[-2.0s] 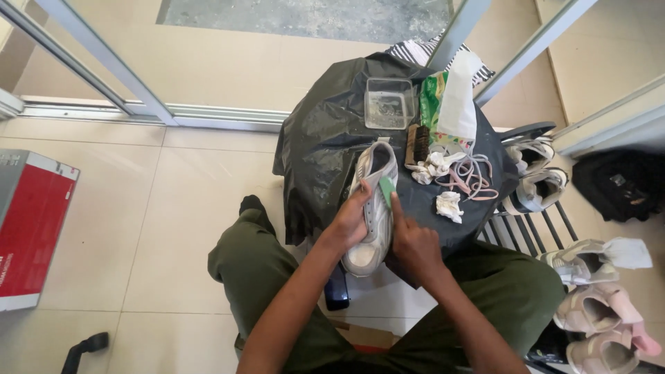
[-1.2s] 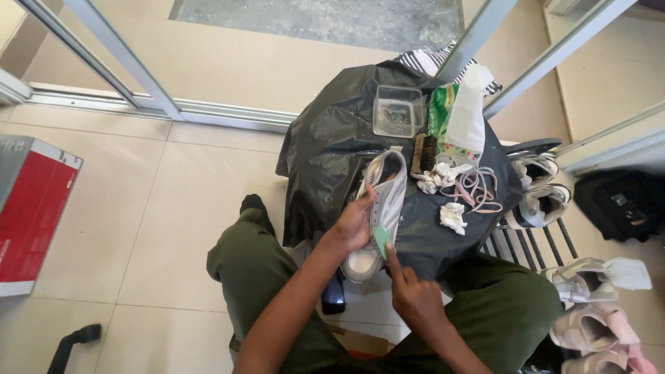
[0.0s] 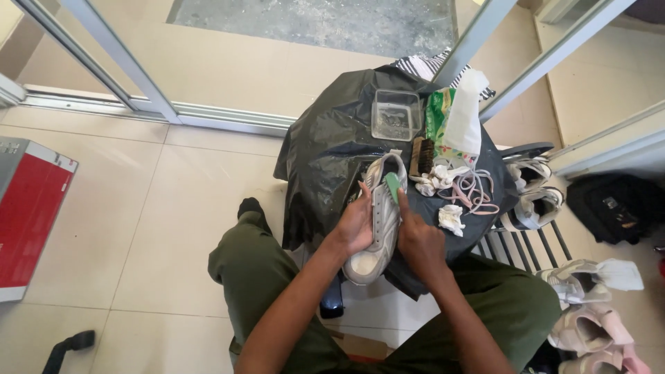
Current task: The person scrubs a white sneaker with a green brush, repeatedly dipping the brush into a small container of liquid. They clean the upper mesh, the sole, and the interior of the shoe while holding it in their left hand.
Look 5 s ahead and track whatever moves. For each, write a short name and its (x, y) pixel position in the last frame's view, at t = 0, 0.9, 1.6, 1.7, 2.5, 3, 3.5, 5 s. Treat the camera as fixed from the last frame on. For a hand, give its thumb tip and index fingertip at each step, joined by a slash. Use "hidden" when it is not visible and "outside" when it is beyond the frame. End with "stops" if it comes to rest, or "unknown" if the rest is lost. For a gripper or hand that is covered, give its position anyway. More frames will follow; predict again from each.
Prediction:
green scrub brush: (395, 192) (399, 201) (380, 218) (383, 243) (387, 194) (386, 193) (387, 190) (395, 189)
left hand: (363, 180)/(399, 186) (373, 188)/(392, 190) (366, 185)/(370, 197) (373, 190)/(383, 187) (365, 189)/(388, 191) (363, 189)/(386, 193) (365, 182)/(388, 186) (364, 184)/(386, 184)
right hand: (407, 223)/(398, 191) (413, 231)/(404, 204) (392, 249)/(386, 223) (397, 280)/(385, 250) (395, 231)/(390, 196) (393, 235)/(389, 196) (398, 228)/(393, 192) (404, 225)/(399, 191)

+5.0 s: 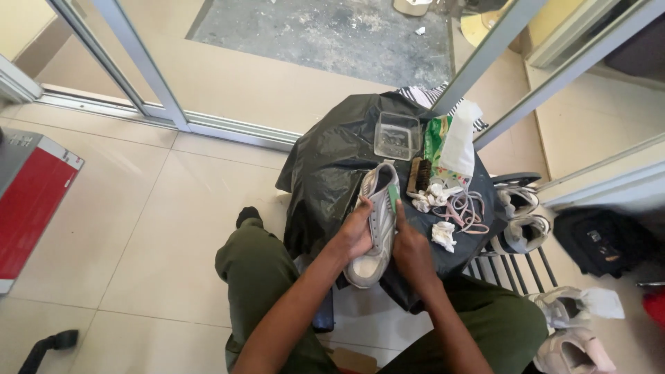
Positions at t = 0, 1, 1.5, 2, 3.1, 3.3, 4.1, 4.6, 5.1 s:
green scrub brush: (395, 201) (398, 191) (401, 193) (403, 182) (404, 184) (390, 210) (386, 216) (388, 251) (390, 253)
right hand: (401, 234)/(398, 202) (403, 224)/(403, 192) (407, 224)/(404, 194) (409, 213)/(405, 184) (413, 215)/(406, 184) (400, 243)/(391, 215) (404, 247)/(392, 219) (409, 285)/(393, 254) (404, 285)/(392, 257)

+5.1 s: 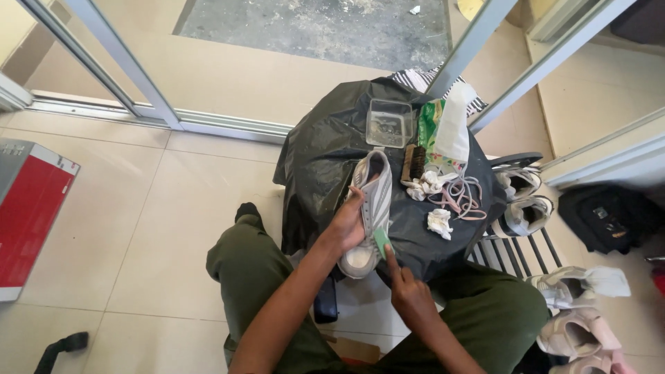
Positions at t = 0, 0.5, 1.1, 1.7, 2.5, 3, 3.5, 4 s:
green scrub brush: (383, 246) (408, 180) (383, 116) (380, 120) (409, 217) (392, 223) (391, 225) (393, 213)
left hand: (353, 184)/(377, 179) (350, 184)/(373, 177) (350, 182)/(373, 173) (354, 182)/(376, 174) (384, 197)/(386, 201) (373, 193)/(382, 191) (371, 191)/(381, 188) (374, 189)/(378, 184)
right hand: (400, 278)/(385, 250) (420, 190)/(406, 178) (391, 122)/(383, 118) (387, 130)/(387, 133) (413, 239)/(413, 217) (394, 244)/(397, 221) (392, 250)/(396, 222) (393, 240)/(394, 212)

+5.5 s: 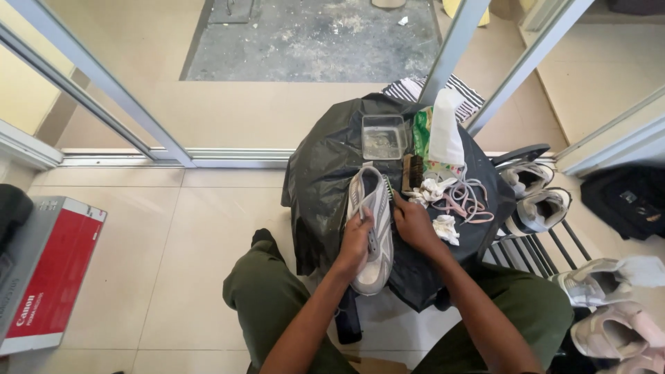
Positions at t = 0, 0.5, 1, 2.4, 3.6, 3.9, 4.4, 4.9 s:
green scrub brush: (390, 192) (391, 194) (393, 192) (400, 234) (395, 205) (398, 254) (398, 270) (393, 282)
right hand: (395, 208)/(389, 192) (398, 209)/(392, 196) (399, 207)/(395, 187) (404, 251)/(398, 238) (399, 222)/(394, 205) (408, 284)/(402, 258) (401, 301)/(401, 269) (391, 316)/(396, 284)

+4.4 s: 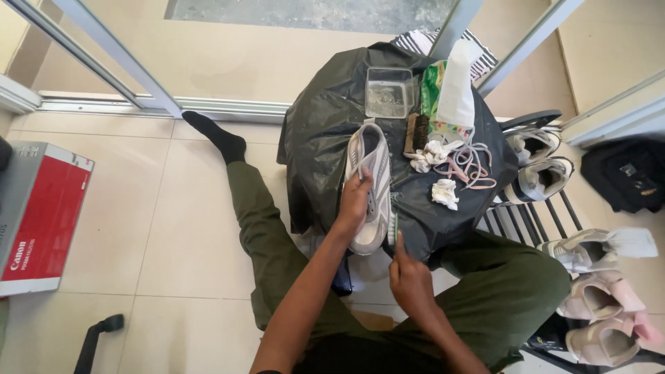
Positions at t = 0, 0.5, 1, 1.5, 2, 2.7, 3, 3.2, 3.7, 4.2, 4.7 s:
green scrub brush: (395, 233) (389, 244) (388, 249) (385, 252) (385, 253) (395, 215) (388, 250) (396, 216) (389, 216) (375, 226) (376, 219)
right hand: (395, 262)/(398, 232) (384, 277)/(392, 246) (383, 282)/(391, 251) (385, 284)/(387, 253) (386, 285)/(388, 255) (393, 242)/(401, 214) (386, 280)/(394, 249) (394, 242)/(401, 216) (387, 247)/(389, 219) (385, 256)/(375, 227) (391, 247)/(378, 219)

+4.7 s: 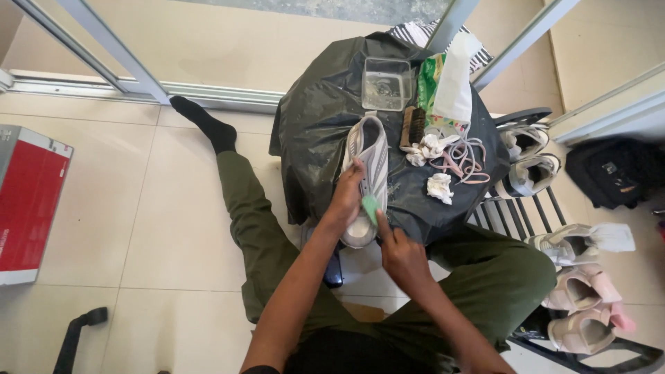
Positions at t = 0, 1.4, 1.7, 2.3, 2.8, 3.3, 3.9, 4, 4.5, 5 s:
green scrub brush: (373, 213) (394, 74) (381, 76) (377, 82) (379, 81) (397, 81) (421, 104) (418, 152) (386, 235) (388, 219)
right hand: (387, 241)/(375, 213) (401, 90)/(392, 76) (390, 85)/(380, 78) (384, 88)/(385, 91) (385, 88)/(388, 91) (401, 85)/(403, 83) (428, 116)/(424, 108) (429, 165)/(425, 153) (392, 248)/(391, 232) (404, 228)/(396, 221)

